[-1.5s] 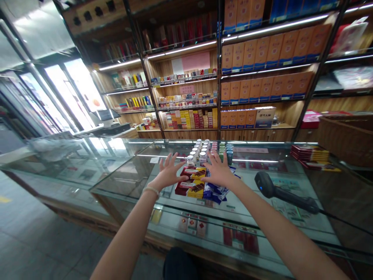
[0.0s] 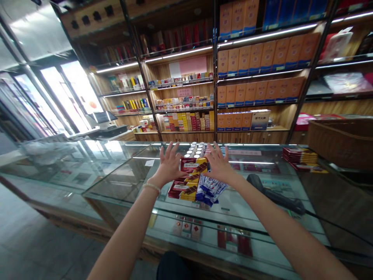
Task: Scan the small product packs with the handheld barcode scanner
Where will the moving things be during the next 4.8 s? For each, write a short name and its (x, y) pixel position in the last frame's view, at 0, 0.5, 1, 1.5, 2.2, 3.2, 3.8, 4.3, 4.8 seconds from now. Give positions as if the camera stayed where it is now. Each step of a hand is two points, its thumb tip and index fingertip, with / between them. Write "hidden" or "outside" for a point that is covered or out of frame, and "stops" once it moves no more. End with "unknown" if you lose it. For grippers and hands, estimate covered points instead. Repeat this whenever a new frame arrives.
red and yellow chocolate pack: (194, 165) (216, 158) (239, 151) (245, 150) (250, 155) (260, 164) (252, 157) stops
left hand: (187, 173)/(182, 160) (207, 166)/(202, 152) (228, 160)/(226, 145) (233, 157)/(231, 143) (242, 161)/(246, 146) (254, 171)/(255, 154) (248, 165)/(245, 149) (244, 165)/(240, 142) (242, 166)/(242, 149)
right hand: (203, 172)/(205, 158) (225, 164)/(226, 151) (247, 159)/(249, 146) (253, 157)/(255, 146) (253, 162)/(256, 149) (253, 165)/(254, 148) (255, 161)/(257, 147) (259, 161)/(259, 148) (256, 163)/(255, 148)

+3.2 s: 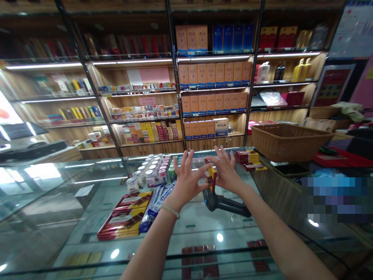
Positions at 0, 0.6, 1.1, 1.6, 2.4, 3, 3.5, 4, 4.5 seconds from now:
red and yellow chocolate pack: (211, 176) (203, 169) (205, 167) (203, 168) (201, 168) stops
black handheld barcode scanner: (223, 203) (223, 203) (223, 203) (223, 203) (223, 203) (221, 196) (222, 198) (223, 195) (220, 199)
left hand: (208, 184)/(208, 166) (203, 178)/(198, 161) (200, 178)/(193, 154) (199, 179)/(196, 161) (194, 178)/(193, 161) stops
right hand: (208, 177)/(207, 159) (209, 173)/(209, 157) (213, 172)/(212, 158) (211, 174)/(208, 159) (215, 213)/(215, 182) (223, 203)/(222, 195) (221, 204)/(224, 195) (223, 202)/(223, 193) (220, 205)/(220, 198)

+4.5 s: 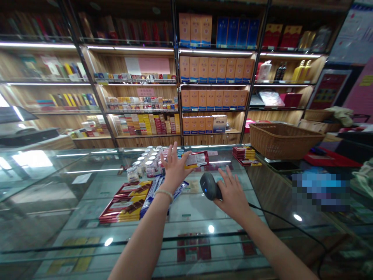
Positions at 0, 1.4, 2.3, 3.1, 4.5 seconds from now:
left hand: (192, 168)/(190, 154) (193, 170)/(192, 155) (194, 168)/(191, 149) (204, 166)/(201, 164) (194, 158)/(192, 162)
right hand: (216, 196)/(217, 189) (208, 168)/(207, 151) (209, 168)/(209, 152) (203, 170)/(203, 156) (212, 165)/(214, 152)

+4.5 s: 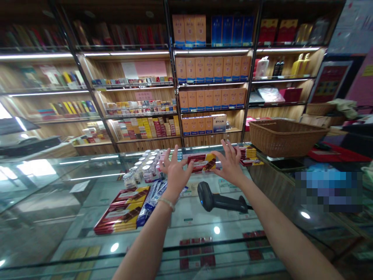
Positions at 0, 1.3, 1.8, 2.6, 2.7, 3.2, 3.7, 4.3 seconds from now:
red and yellow chocolate pack: (202, 163) (203, 160) (210, 148) (259, 139) (261, 139) (263, 143) (259, 148) (255, 153)
left hand: (191, 161)/(191, 165) (193, 171)/(187, 156) (195, 160)/(190, 148) (237, 152)/(231, 140) (240, 152)/(234, 140) (247, 153)/(240, 145) (247, 159)/(240, 152) (245, 163)/(238, 155)
right hand: (211, 168)/(213, 154) (213, 164)/(216, 153) (218, 155)/(219, 145) (261, 145)/(259, 139) (262, 146)/(261, 139) (265, 149)/(264, 143) (263, 155)/(261, 150) (260, 160)/(259, 156)

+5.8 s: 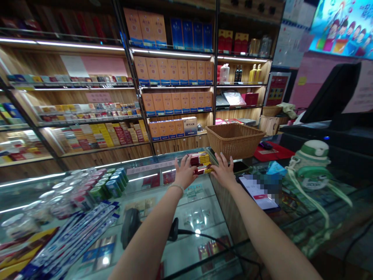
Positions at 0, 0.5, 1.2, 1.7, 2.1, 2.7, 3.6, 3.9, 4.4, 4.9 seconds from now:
red and yellow chocolate pack: (202, 168) (203, 176) stops
left hand: (196, 176)/(196, 171) (196, 177)/(194, 159) (180, 171)/(176, 153) (145, 178)/(145, 161) (116, 193)/(117, 176) (57, 224)/(62, 204) outside outside outside outside
right hand: (212, 172)/(211, 168) (210, 173)/(207, 160) (198, 168)/(196, 156) (166, 174)/(164, 162) (146, 188)/(147, 173) (111, 213)/(115, 195) outside/(30, 255) outside/(5, 278) outside/(13, 279) outside/(18, 276)

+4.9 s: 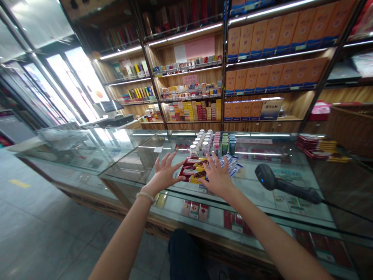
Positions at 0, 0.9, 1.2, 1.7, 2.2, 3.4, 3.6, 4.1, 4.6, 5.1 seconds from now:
red and yellow chocolate pack: (192, 173) (191, 175) (190, 175) (191, 175) (201, 159) (262, 134) (261, 135) (267, 138) (266, 141) (273, 146)
left hand: (184, 177)/(185, 162) (182, 180)/(183, 167) (181, 182)/(181, 169) (180, 184)/(180, 169) (190, 166)/(186, 151) (247, 142)/(244, 128) (247, 142)/(245, 129) (253, 149)/(256, 129) (257, 148)/(257, 135) (263, 152)/(265, 137)
right hand: (198, 176)/(203, 164) (195, 179)/(203, 168) (195, 181)/(202, 169) (197, 184)/(202, 169) (209, 167)/(212, 152) (269, 142)/(273, 128) (269, 143)/(273, 130) (269, 147)/(275, 133) (266, 150)/(271, 133) (267, 152)/(268, 133)

